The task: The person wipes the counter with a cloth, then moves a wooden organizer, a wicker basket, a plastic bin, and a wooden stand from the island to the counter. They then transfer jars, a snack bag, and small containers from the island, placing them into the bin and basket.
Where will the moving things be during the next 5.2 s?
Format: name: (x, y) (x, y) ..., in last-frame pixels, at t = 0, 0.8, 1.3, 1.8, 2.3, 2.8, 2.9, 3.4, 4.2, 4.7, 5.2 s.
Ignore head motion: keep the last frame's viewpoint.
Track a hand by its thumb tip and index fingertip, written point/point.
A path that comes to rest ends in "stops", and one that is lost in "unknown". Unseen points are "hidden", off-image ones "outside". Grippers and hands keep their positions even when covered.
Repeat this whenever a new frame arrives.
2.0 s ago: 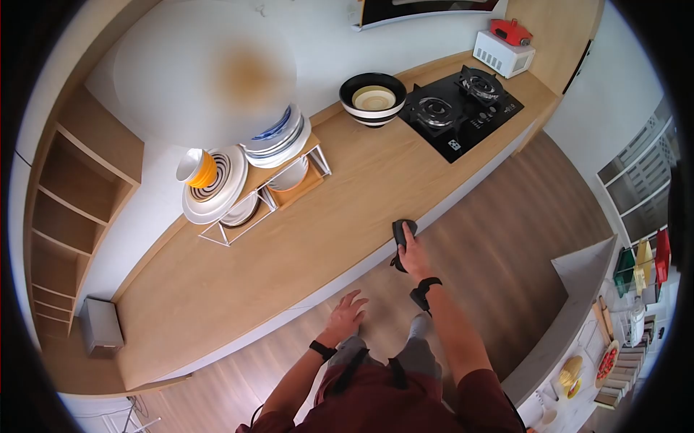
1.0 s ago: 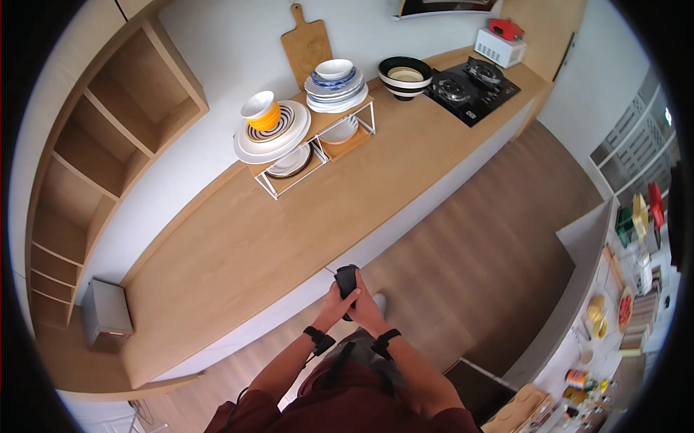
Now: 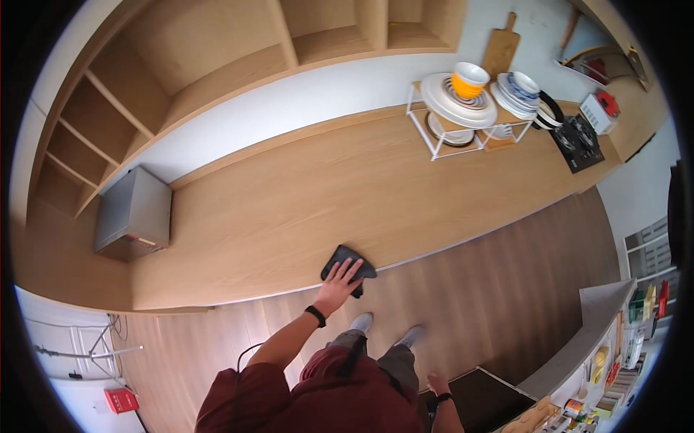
dark gray cloth: (347, 267) (223, 300) (251, 294) (174, 303) (135, 310) (138, 285) stops
left hand: (352, 287)/(360, 279) (233, 312)/(242, 305) (261, 306)/(270, 302) (182, 314)/(188, 310) (137, 316)/(138, 308) (150, 293)/(140, 280) (150, 291)/(140, 280) (160, 296)/(158, 286) (280, 388)/(292, 389) (343, 412)/(353, 413) outside
right hand: (425, 378)/(426, 376) (397, 392)/(400, 389) (364, 401)/(362, 398) (302, 384)/(307, 379) (267, 363)/(271, 359) (269, 371)/(274, 368) (269, 371)/(273, 368) (287, 388)/(291, 390) outside outside outside

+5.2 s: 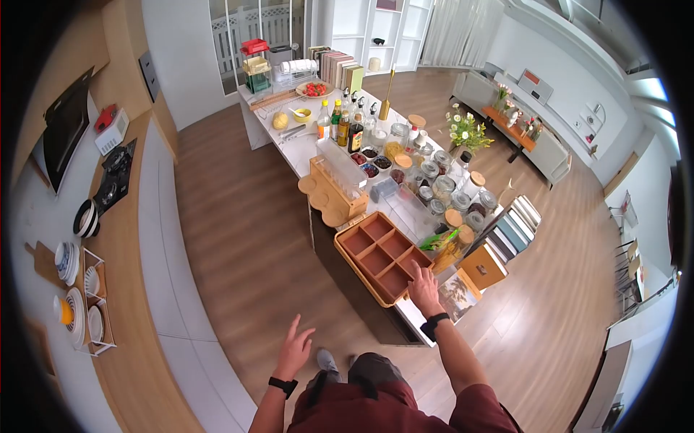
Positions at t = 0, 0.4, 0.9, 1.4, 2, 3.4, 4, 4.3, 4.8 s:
red-brown six-compartment wooden organizer: (383, 255) (383, 254) (386, 254) (333, 284) (280, 421) outside outside stops
left hand: (310, 343)/(314, 332) (284, 346)/(285, 333) (301, 329)/(297, 313) (287, 314)/(261, 300) outside outside outside stops
right hand: (411, 283)/(414, 263) (395, 272)/(397, 254) (402, 266)/(401, 262) (364, 292)/(356, 282) (292, 407)/(282, 410) (253, 370)/(255, 368) (283, 383)/(283, 379) (280, 382)/(278, 378) (281, 386)/(277, 382)

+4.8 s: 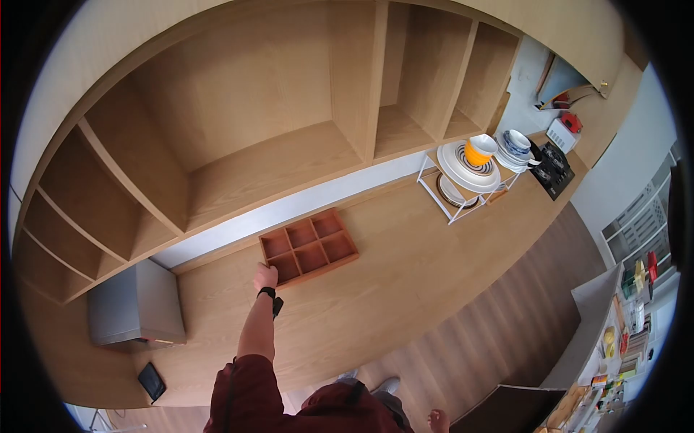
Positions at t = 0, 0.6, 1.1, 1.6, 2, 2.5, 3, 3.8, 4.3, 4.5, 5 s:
yellow wicker basket tray: outside outside outside outside outside (497, 398) (365, 361) (211, 303) (211, 287) stops
left hand: (271, 266)/(264, 267) (320, 283)/(318, 273) (457, 365)/(464, 363) (473, 396)/(479, 394) (480, 397)/(487, 394) (451, 420)/(468, 415) (356, 403)/(361, 395) (226, 336)/(222, 333) (220, 317)/(218, 314) (219, 317)/(216, 311) (234, 309)/(229, 295)
right hand: (433, 413)/(434, 409) (443, 431)/(440, 430) outside outside outside (462, 432)/(465, 427) (384, 404)/(380, 399) (379, 393)/(375, 385) (364, 398)/(361, 390) stops

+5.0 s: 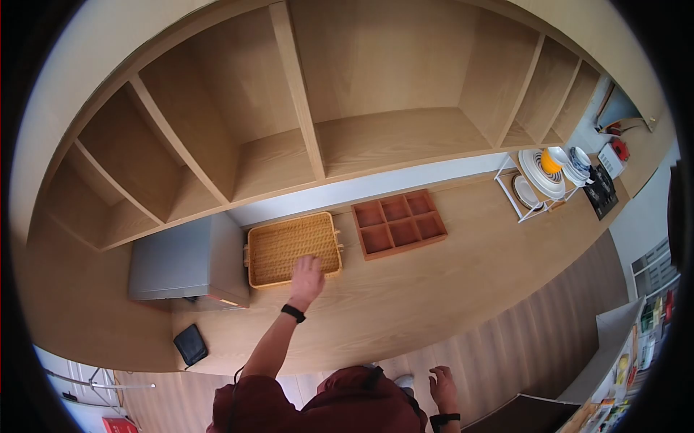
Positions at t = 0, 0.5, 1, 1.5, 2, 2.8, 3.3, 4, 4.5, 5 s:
clear plastic bin: (591, 428) (591, 428) (591, 428) (591, 428) (591, 428) (591, 428) (591, 428) (596, 423) (602, 418) (595, 365)
left hand: (321, 275)/(320, 260) (377, 258)/(377, 249) (372, 257)/(371, 255) (372, 257)/(370, 256) (386, 265)/(388, 250) (479, 370)/(487, 362) (529, 363)/(534, 361) (544, 362)/(547, 358) (559, 367)/(562, 362) (590, 368)/(605, 354)
right hand: (430, 379)/(432, 372) (439, 398)/(441, 393) (439, 400)/(440, 395) (438, 400)/(439, 395) (444, 416)/(446, 412) outside outside unknown

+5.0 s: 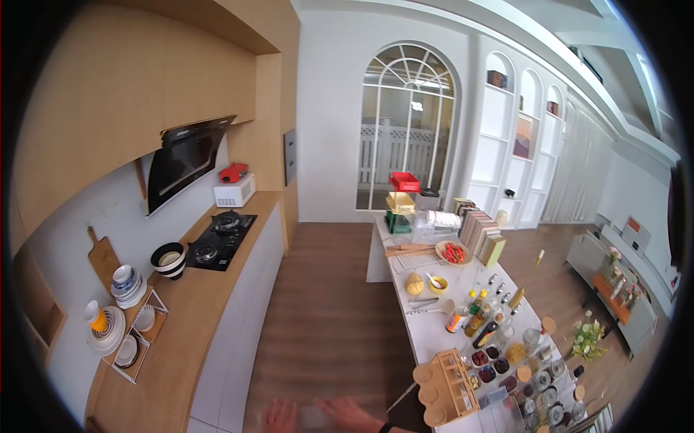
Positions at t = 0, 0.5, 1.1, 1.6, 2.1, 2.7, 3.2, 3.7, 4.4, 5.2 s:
clear plastic bin: (309, 417) outside (110, 402) (97, 385) stops
left hand: (299, 431)/(293, 407) outside/(203, 430) (115, 411)/(100, 395) (103, 395)/(90, 380) stops
right hand: (331, 419)/(319, 403) outside/(224, 421) (219, 422)/(205, 400) (216, 420)/(204, 398) (218, 421)/(209, 401) (229, 420)/(222, 402) (231, 422)/(225, 405) (236, 419)/(229, 404) (240, 424)/(233, 408) unknown

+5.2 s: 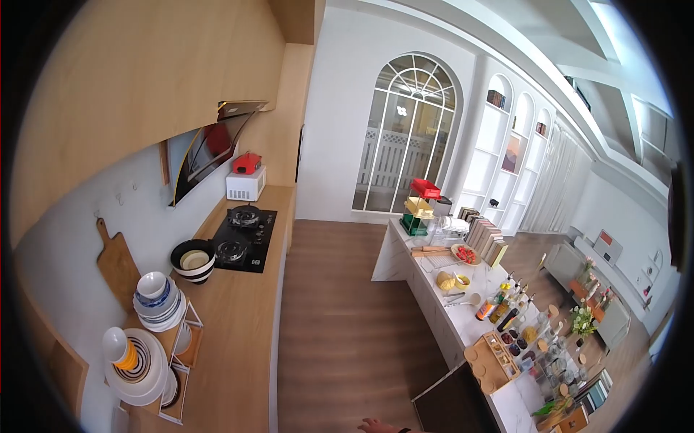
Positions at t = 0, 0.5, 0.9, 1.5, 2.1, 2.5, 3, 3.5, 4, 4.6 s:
light wooden stand with round holders: (491, 362) (491, 362) (491, 362) (492, 359) (484, 365) (422, 399) outside outside outside outside

